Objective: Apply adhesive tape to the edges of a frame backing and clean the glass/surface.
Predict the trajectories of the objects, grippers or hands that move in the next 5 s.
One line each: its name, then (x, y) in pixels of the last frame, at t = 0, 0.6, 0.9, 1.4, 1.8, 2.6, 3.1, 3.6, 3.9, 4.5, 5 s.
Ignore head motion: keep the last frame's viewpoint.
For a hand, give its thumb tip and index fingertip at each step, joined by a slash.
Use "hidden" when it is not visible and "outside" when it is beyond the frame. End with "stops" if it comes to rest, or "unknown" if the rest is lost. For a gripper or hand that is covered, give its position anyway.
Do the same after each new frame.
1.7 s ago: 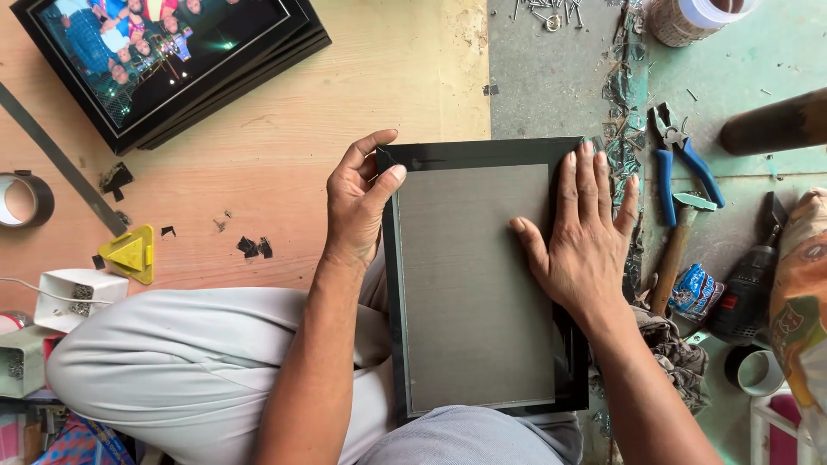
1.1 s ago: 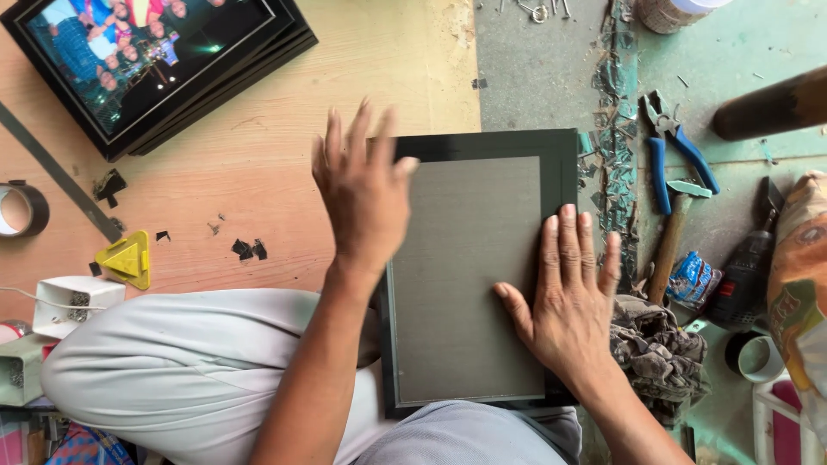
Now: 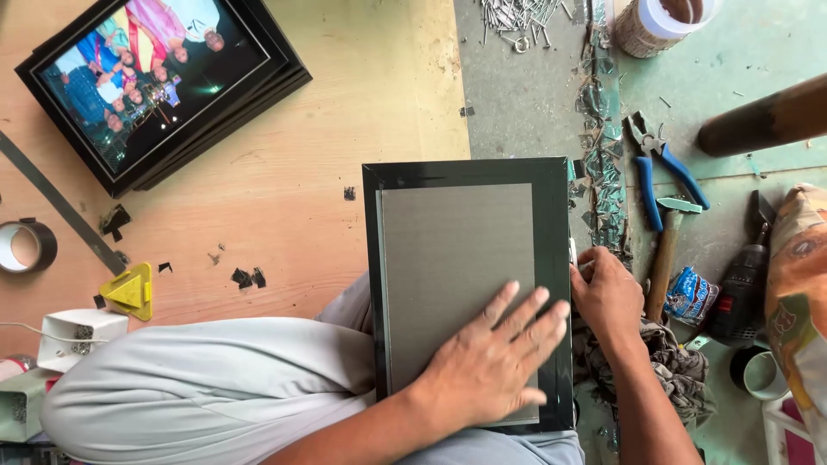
black picture frame with grey backing: (468, 297) (472, 298) (472, 298) (472, 298) (472, 298) (467, 292) (440, 304) (440, 304) (454, 300) (465, 293) (465, 290)
roll of black tape: hidden hidden (586, 181) (643, 161) (660, 105) (511, 161) (481, 262) (519, 251) (629, 180) (621, 174) (602, 172)
small metal cutting blade: (574, 253) (594, 229) (577, 217) (580, 203) hidden hidden hidden hidden hidden hidden hidden
left hand: (547, 405)/(559, 323) (603, 131)/(559, 136) (580, 176)/(567, 174) (614, 180)/(634, 165) (628, 147)/(643, 131) (496, 208)/(498, 191) (472, 312)/(461, 276) (416, 252)/(402, 256) (357, 201)/(351, 214) (366, 187)/(361, 207) (364, 188)/(359, 208)
right hand: (570, 268)/(586, 263) (584, 238)/(596, 239) (568, 240)/(580, 232) (573, 224)/(582, 214) (575, 229)/(577, 215) (566, 219)/(569, 207) (481, 313)/(508, 280) (524, 295)/(552, 263) (638, 170)/(661, 187) (623, 159)/(644, 179) (597, 155)/(609, 167)

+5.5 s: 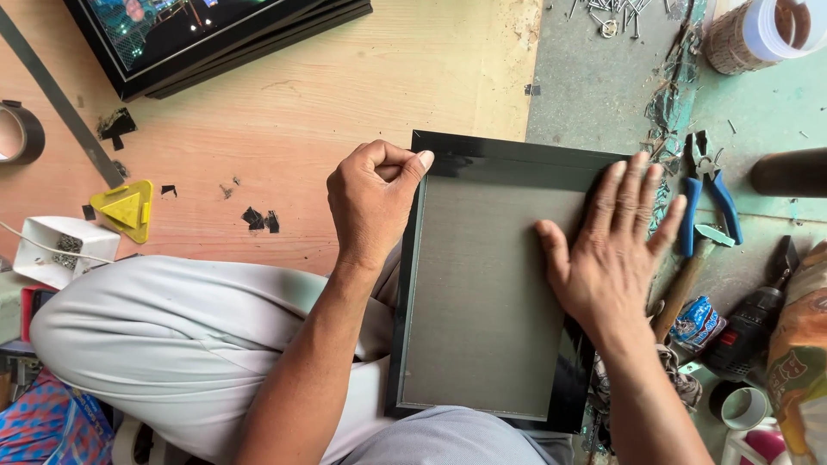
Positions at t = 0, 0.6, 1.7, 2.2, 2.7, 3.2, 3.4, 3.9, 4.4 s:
black picture frame with grey backing: (507, 280) (502, 286) (504, 293) (512, 292) (516, 295) stops
roll of black tape: (653, 188) (645, 182) (645, 182) (645, 182) (645, 182) (645, 182) (645, 182) (660, 192) (699, 196)
left hand: (427, 154)/(415, 172) (427, 155)/(415, 167) (441, 170)/(436, 144) (447, 171)/(438, 146) (446, 161)/(439, 143) (636, 145)/(631, 112) (680, 174)/(640, 155) (650, 211)/(655, 204) (663, 216)/(691, 197)
right hand: (539, 222)/(622, 164) (410, 238)/(475, 156) (433, 247)/(481, 173) (554, 250)/(619, 198) (638, 261)/(654, 241) (619, 232)/(624, 223) (621, 248)/(628, 239) (607, 243)/(610, 238) (594, 237)/(595, 226)

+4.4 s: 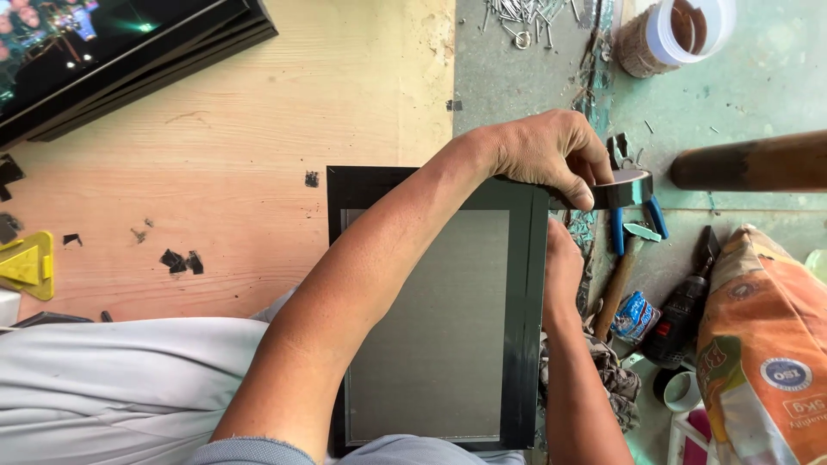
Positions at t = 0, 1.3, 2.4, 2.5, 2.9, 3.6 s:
black picture frame with grey backing: (438, 310) (438, 310) (443, 282) (444, 282) (443, 291) (421, 379)
roll of black tape: (618, 189) (634, 60) (403, 281) (403, 281) (379, 287) (423, 381)
left hand: (585, 212)/(611, 190) (600, 123)/(622, 88) (409, 333)/(400, 311) (407, 332)/(400, 311) (381, 339)/(376, 320) (412, 433)/(417, 415)
right hand: (535, 233)/(536, 222) (563, 229)/(581, 198) (580, 320)/(663, 308) (575, 306)/(642, 278) (557, 299)/(590, 271) (419, 434)/(431, 399)

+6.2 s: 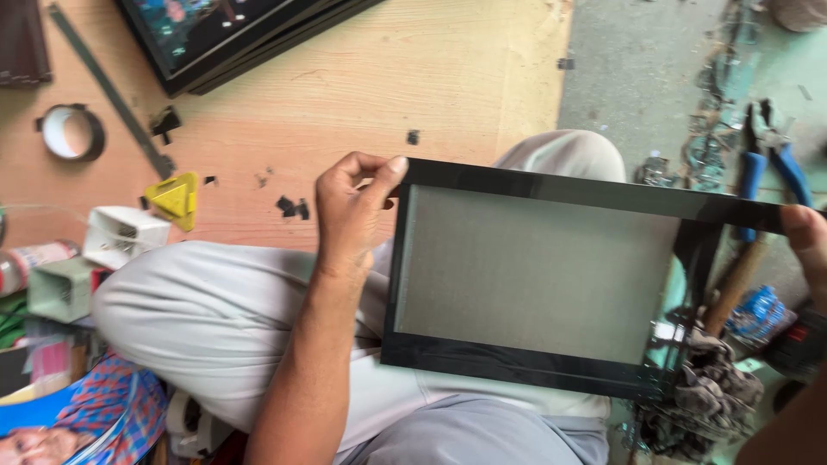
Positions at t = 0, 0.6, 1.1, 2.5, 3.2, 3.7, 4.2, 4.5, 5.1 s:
black picture frame with grey backing: (543, 279) (535, 276) (531, 276) (515, 272) (523, 268) (515, 276) (517, 281) (485, 280) (497, 282)
roll of black tape: hidden (805, 216) (796, 214) hidden (713, 196) stops
left hand: (402, 162)/(395, 173) (394, 158)/(389, 168) (394, 159)/(389, 168) (385, 157)/(412, 152) (351, 163)/(407, 146) (418, 174)/(411, 154) (415, 171)/(408, 153) (367, 165)/(366, 159) (617, 180)/(627, 151)

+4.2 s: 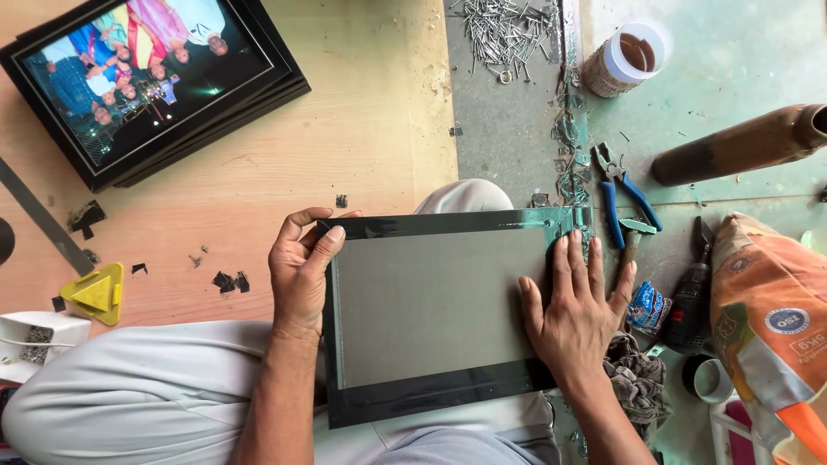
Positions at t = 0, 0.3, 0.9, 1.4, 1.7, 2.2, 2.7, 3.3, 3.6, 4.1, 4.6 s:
black picture frame with grey backing: (448, 311) (422, 316) (430, 315) (430, 315) (430, 315) (430, 315) (433, 315) (419, 316) (419, 316) (433, 311) (429, 302)
roll of black tape: (581, 217) (581, 217) (581, 217) (576, 221) (621, 215) (636, 158) (502, 168) (453, 298) (444, 296) (571, 250) (636, 226)
left hand: (340, 230)/(331, 215) (295, 231)/(294, 226) (507, 211)/(508, 187) (578, 235)/(573, 234) (594, 240)/(608, 230) (612, 201)/(624, 180) (496, 218)/(499, 202) (455, 336)/(456, 309) (417, 312)/(404, 261) (296, 242)/(290, 251) (297, 229)/(294, 235)
right hand: (526, 279)/(566, 239) (568, 289)/(577, 263) (555, 257)/(563, 256) (563, 300)/(564, 288) (563, 282)/(566, 272) (573, 270)/(581, 256) (555, 257)/(561, 236) (467, 340)/(483, 299) (450, 338)/(470, 310) unknown

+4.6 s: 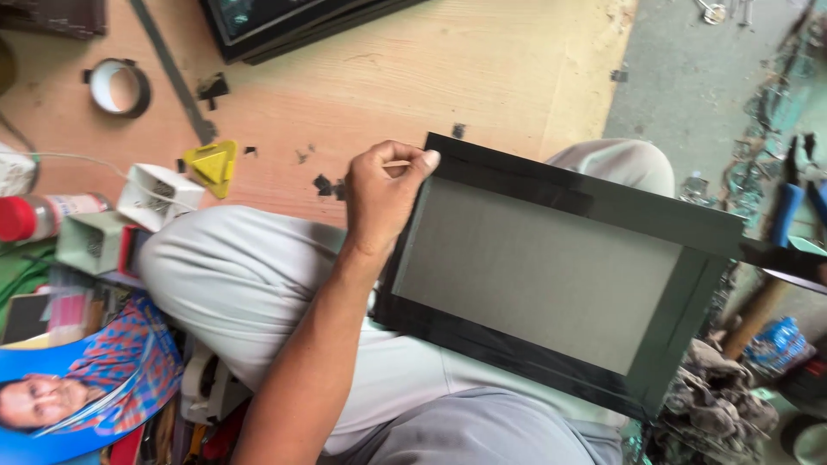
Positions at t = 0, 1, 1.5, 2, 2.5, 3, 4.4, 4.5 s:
roll of black tape: (801, 267) (767, 279) hidden hidden hidden hidden hidden hidden
left hand: (434, 157)/(426, 163) (436, 162)/(427, 170) (441, 155)/(432, 161) (445, 157)/(433, 166) (421, 137)/(417, 150) (442, 151)/(453, 155) (680, 314)/(704, 234) (706, 336)/(746, 252)
right hand: (779, 261)/(785, 258) (765, 262)/(770, 269) (582, 279)/(683, 223) (437, 247)/(499, 171) (396, 231)/(430, 154) (426, 246)/(456, 177) (697, 292)/(706, 278) (710, 285)/(709, 266)

